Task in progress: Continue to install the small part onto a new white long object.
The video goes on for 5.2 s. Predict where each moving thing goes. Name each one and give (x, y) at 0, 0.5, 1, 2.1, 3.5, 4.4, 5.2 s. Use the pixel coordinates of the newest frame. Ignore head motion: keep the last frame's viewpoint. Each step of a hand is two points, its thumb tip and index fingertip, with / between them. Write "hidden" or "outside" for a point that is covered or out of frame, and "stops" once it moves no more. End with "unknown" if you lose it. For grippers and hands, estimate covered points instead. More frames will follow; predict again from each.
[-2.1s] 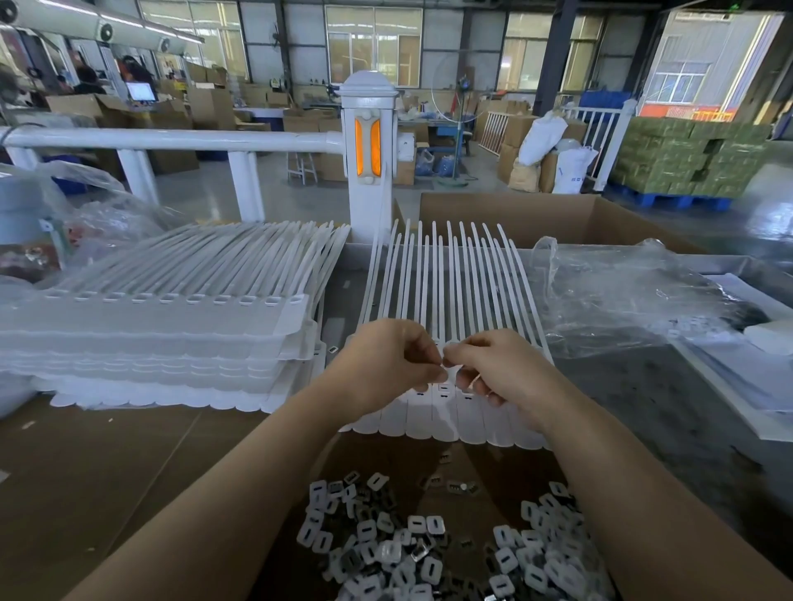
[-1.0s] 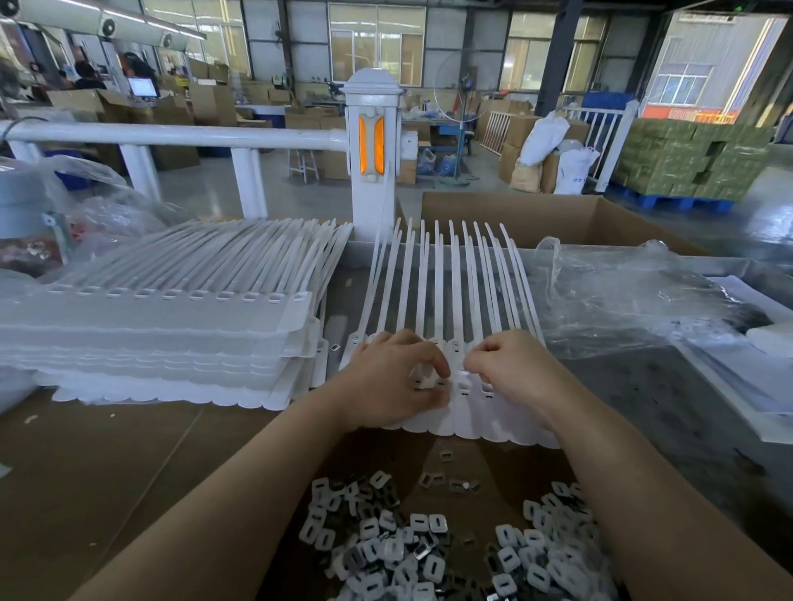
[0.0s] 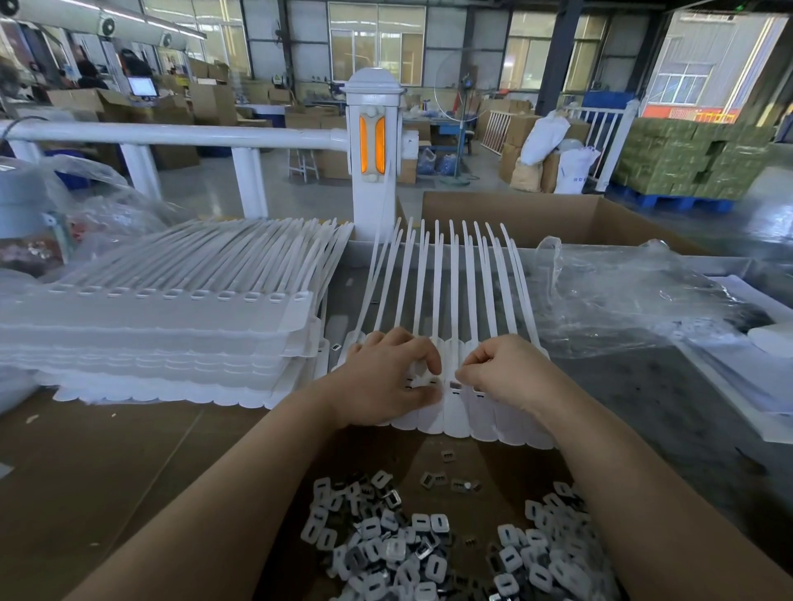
small white plastic cap: (380, 480) (380, 480) (382, 479) (449, 379) (458, 380) hidden hidden
left hand: (443, 388)/(442, 368) (428, 375)/(440, 355) (427, 376)/(438, 359) (438, 384)/(443, 361) (441, 385)/(463, 374) (426, 390)/(439, 377) (425, 388)/(452, 377)
right hand: (453, 373)/(459, 381) (408, 431)/(404, 425) (375, 483)/(368, 469) (450, 371)/(441, 373) (458, 346)/(462, 360) (404, 436)/(399, 430) (374, 492)/(364, 481)

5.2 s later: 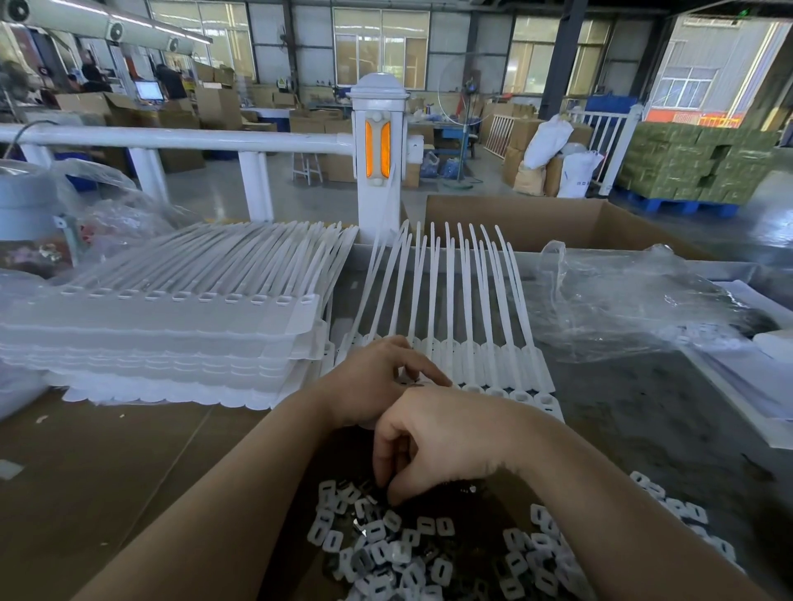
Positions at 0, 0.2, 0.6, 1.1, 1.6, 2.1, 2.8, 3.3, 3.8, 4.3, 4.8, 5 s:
small metal clip: hidden (384, 491) (433, 363) (438, 356) (441, 352) (466, 362) (472, 391) stops
left hand: (430, 391)/(456, 380) (432, 391)/(454, 381) (431, 381)/(445, 379) (435, 356)/(438, 362) (434, 351)/(438, 358) (445, 389)/(444, 372) (444, 384)/(444, 372) (445, 386)/(444, 376) (464, 494)/(468, 463) (478, 493)/(470, 483) (415, 355)/(416, 361) (422, 363)/(419, 366)
right hand: (379, 495)/(369, 483) (379, 484)/(375, 480) (431, 360)/(434, 354) (442, 358)/(437, 356) (446, 346)/(441, 352) (473, 354)/(477, 372) (480, 381)/(486, 386) (488, 381)/(487, 394) (477, 365)/(482, 383) (479, 362)/(487, 381) (404, 436)/(402, 436) (360, 487)/(336, 471)

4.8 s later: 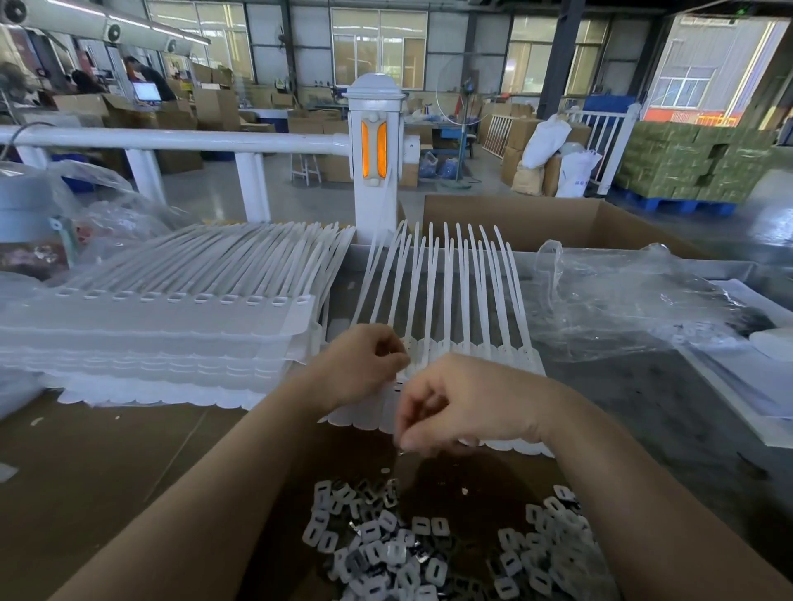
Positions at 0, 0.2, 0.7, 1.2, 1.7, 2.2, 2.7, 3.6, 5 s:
small metal clip: hidden hidden hidden hidden (373, 480) (428, 414) (437, 396) (451, 364) (477, 366)
left hand: (410, 356)/(411, 361) (418, 364)/(415, 367) (416, 364)/(415, 369) (417, 365)/(416, 369) (418, 364)/(415, 369) (420, 358)/(423, 364) (420, 385)/(424, 386) (433, 374)/(434, 380) (439, 387)/(438, 373)
right hand: (399, 437)/(396, 437) (355, 488)/(331, 472) (351, 487)/(343, 471) (361, 477)/(358, 473) (368, 474)/(365, 472) (425, 407)/(420, 410) (449, 384)/(429, 396) (454, 360)/(446, 361) (480, 363)/(484, 376)

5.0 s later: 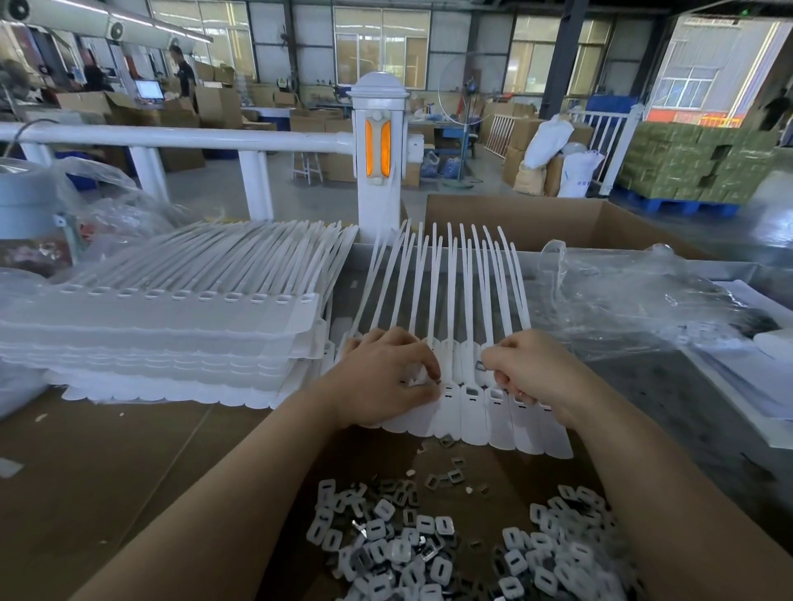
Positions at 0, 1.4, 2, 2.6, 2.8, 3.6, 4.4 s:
small metal clip: (481, 366) hidden (496, 396) stops
small white plastic cap: hidden hidden hidden (398, 440) (407, 387) (433, 349) (438, 348)
left hand: (442, 386)/(442, 372) (438, 381)/(441, 372) (436, 377)/(441, 370) (424, 391)/(436, 360) (431, 383)/(436, 362) (427, 344)/(432, 353) (434, 352)/(439, 358)
right hand: (484, 362)/(488, 376) (445, 412)/(440, 404) (377, 512)/(364, 499) (392, 432)/(387, 430) (408, 383)/(404, 382) (438, 346)/(438, 341) (441, 345)/(439, 354)

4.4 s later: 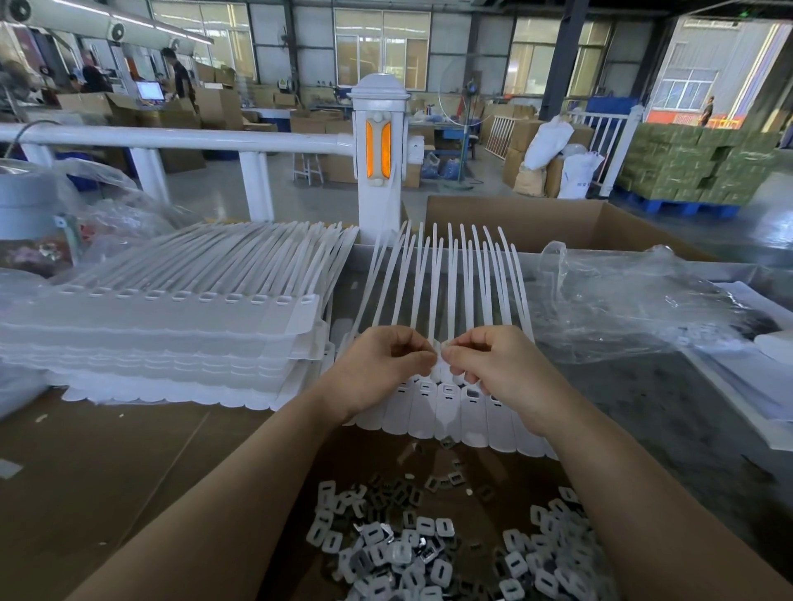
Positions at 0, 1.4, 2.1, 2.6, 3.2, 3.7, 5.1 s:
small white plastic cap: (439, 349) (595, 375) stops
small white plastic cap: hidden (327, 502) (412, 413) (437, 356) (439, 350) (452, 373) (486, 388)
left hand: (434, 354)/(439, 360) (425, 360)/(433, 358) (427, 356)/(434, 359) (428, 361)/(436, 357) (431, 361)/(433, 364) (443, 373)/(445, 375) (448, 388)/(486, 380)
right hand: (441, 346)/(440, 356) (333, 494)/(304, 487) (412, 406)/(406, 411) (437, 354)/(438, 347) (447, 339)/(441, 339) (455, 364)/(463, 379) (484, 371)/(483, 376)

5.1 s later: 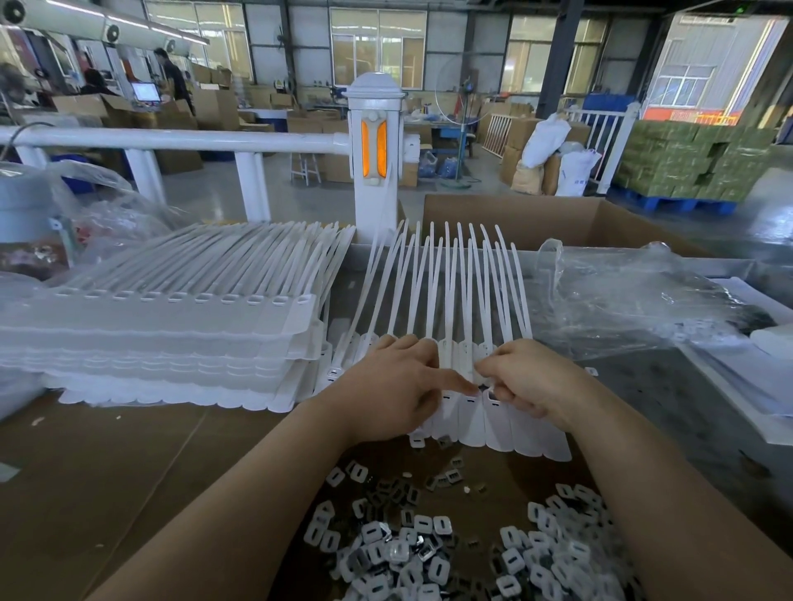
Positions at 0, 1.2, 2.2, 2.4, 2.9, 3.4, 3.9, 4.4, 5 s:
small white plastic cap: (416, 441) (418, 444) (491, 391) (490, 393) (490, 387) (485, 394) (493, 394) stops
left hand: (445, 386)/(483, 377) (423, 372)/(449, 357) (458, 389)/(486, 386) (457, 391)/(486, 387) (456, 392)/(491, 388) (456, 393)/(473, 387) stops
right hand: (481, 369)/(480, 374) (410, 450)/(407, 435) (491, 386)/(481, 381) (493, 388)/(482, 386) (487, 383)/(478, 374) (489, 404)/(483, 393) (495, 392)/(491, 394) (487, 387)/(489, 387) (490, 394)/(495, 392)

